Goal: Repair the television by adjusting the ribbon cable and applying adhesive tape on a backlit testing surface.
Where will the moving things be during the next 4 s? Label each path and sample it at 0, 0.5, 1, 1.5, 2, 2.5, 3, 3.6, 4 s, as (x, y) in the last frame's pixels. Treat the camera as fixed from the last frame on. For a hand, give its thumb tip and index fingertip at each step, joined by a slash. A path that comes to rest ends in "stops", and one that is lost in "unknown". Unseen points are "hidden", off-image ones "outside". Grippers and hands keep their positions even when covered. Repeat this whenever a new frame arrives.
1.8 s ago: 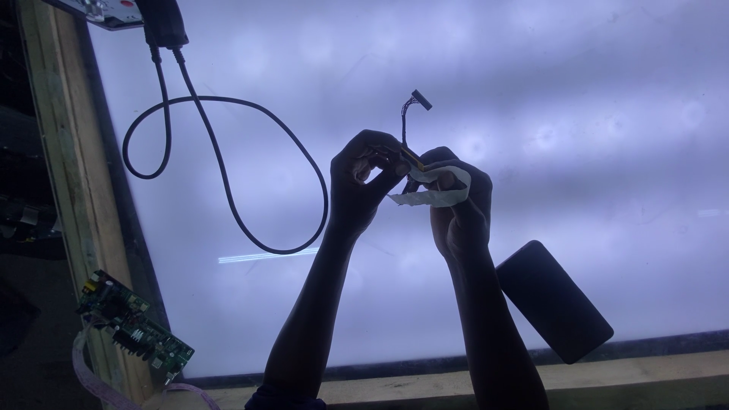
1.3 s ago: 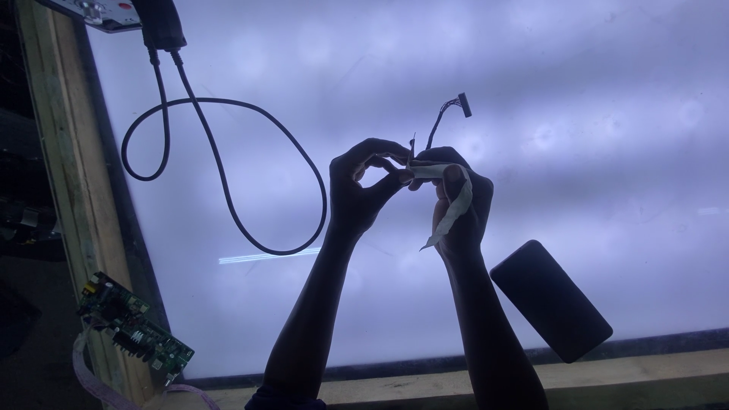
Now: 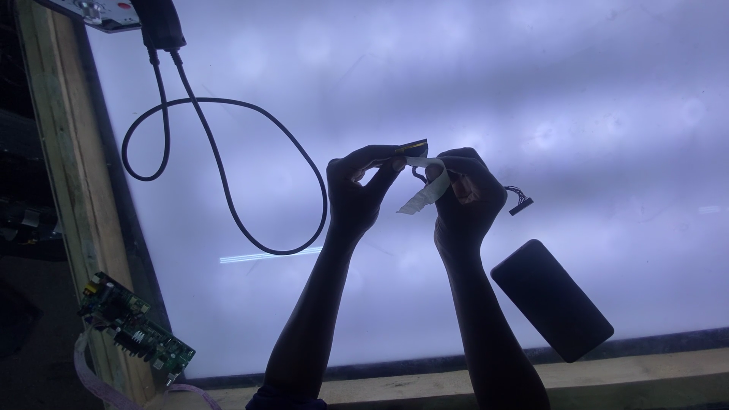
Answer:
right hand: (427, 163)/(433, 159) (426, 164)/(428, 159) (412, 169)/(419, 166) (424, 163)/(427, 161) (428, 161)/(430, 159) (432, 162)/(429, 161) (429, 160)/(427, 161) (425, 160)/(427, 156) (425, 162)/(431, 148)

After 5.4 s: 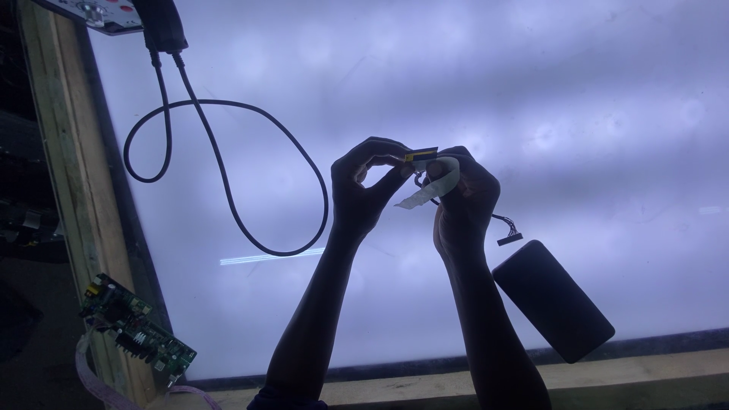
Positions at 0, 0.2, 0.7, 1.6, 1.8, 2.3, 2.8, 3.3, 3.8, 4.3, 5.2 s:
ribbon cable with connectors and tape strip: (421, 161) (419, 161) (417, 163) (417, 170) (416, 172) (413, 177) (416, 168) (422, 164) (415, 168) (415, 161) (409, 167)
left hand: (416, 165)/(410, 154) (418, 166)/(413, 157) (414, 166)/(411, 159) (414, 169)/(411, 164) (414, 170)/(411, 165) (411, 176)/(408, 167) (411, 166)/(412, 155) (421, 171)/(419, 150) (406, 172)/(427, 142) (408, 165)/(421, 135) (410, 171)/(409, 123)
right hand: (432, 162)/(428, 165) (427, 164)/(426, 165) (423, 165)/(421, 161) (432, 164)/(417, 166) (432, 165)/(419, 162) (423, 173)/(415, 172) (414, 170)/(415, 166) (422, 165)/(423, 163) (410, 167)/(417, 163) stops

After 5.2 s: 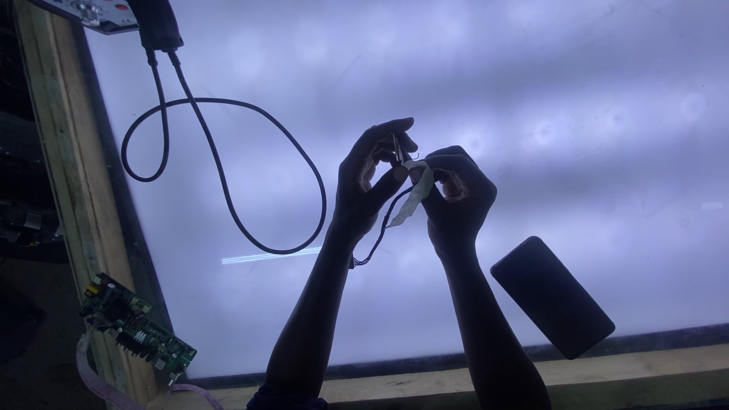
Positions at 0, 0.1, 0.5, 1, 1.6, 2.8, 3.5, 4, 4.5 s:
left hand: (408, 167)/(406, 119) (407, 166)/(403, 126) (406, 160)/(399, 153) (406, 158)/(398, 149) (411, 163)/(403, 155) (408, 163)/(397, 156) (412, 162)/(409, 151) stops
right hand: (408, 163)/(417, 160) (412, 163)/(421, 161) (407, 170)/(420, 172) (412, 171)/(421, 172) (425, 164)/(428, 167) (416, 169)/(425, 166) (420, 161)/(422, 159) (423, 153)/(421, 158) (424, 155)/(424, 157)

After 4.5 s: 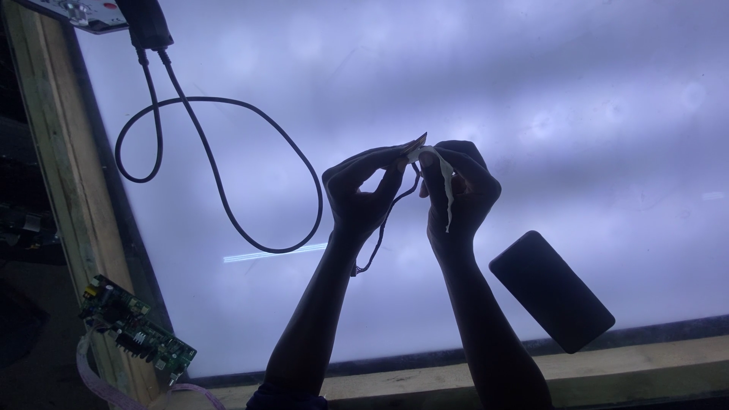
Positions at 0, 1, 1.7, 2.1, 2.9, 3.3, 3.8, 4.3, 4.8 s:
right hand: (420, 152)/(420, 154) (427, 151)/(427, 151) (428, 153)/(426, 151) (427, 151)/(422, 145) (415, 160)/(422, 159) (409, 163)/(415, 160) (411, 163)/(415, 153) (421, 161)/(426, 156) (430, 157)/(433, 153)

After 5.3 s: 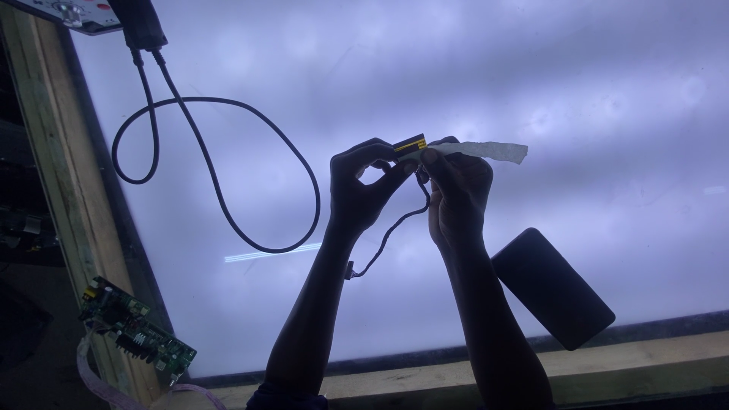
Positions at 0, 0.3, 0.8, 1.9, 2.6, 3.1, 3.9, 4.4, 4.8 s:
ribbon cable with connectors and tape strip: (412, 154) (401, 146) (387, 140) (377, 136) (382, 138) (385, 137) (396, 145) (391, 143) (390, 143)
left hand: (417, 166)/(408, 154) (406, 158)/(396, 152) (394, 150)/(382, 147) (380, 143)/(374, 142) (385, 146)/(379, 146) (388, 146)/(382, 145) (399, 156)/(390, 151) stops
right hand: (428, 148)/(429, 148) (428, 142)/(415, 147) (436, 143)/(410, 132) (420, 156)/(410, 160) (408, 158)/(403, 158) (416, 153)/(413, 157) (418, 153)/(411, 160) (423, 159)/(417, 165) (422, 163)/(416, 167)

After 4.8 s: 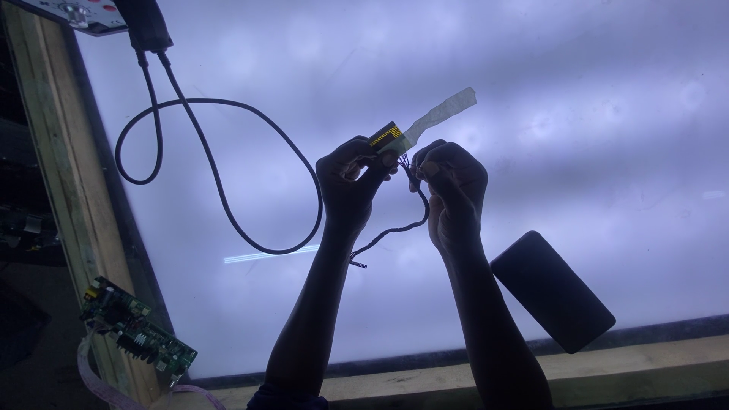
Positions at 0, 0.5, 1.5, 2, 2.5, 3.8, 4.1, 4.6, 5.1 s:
ribbon cable with connectors and tape strip: (394, 145) (396, 145) (396, 146) (393, 146) (392, 146) (389, 145) (263, 161) (131, 205) (386, 162)
left hand: (398, 156)/(389, 153) (400, 157)/(389, 155) (398, 158)/(388, 155) (398, 157)/(387, 157) (397, 157)/(389, 156) (390, 155)/(382, 153) (272, 163)/(266, 172) (154, 200)/(150, 224) (389, 168)/(380, 159)
right hand: (425, 164)/(420, 168) (425, 163)/(420, 168) (416, 169)/(413, 172) (423, 165)/(418, 172) (423, 171)/(420, 177) (430, 161)/(422, 168) (307, 160)/(285, 160) (167, 223)/(174, 206) (404, 159)/(393, 165)

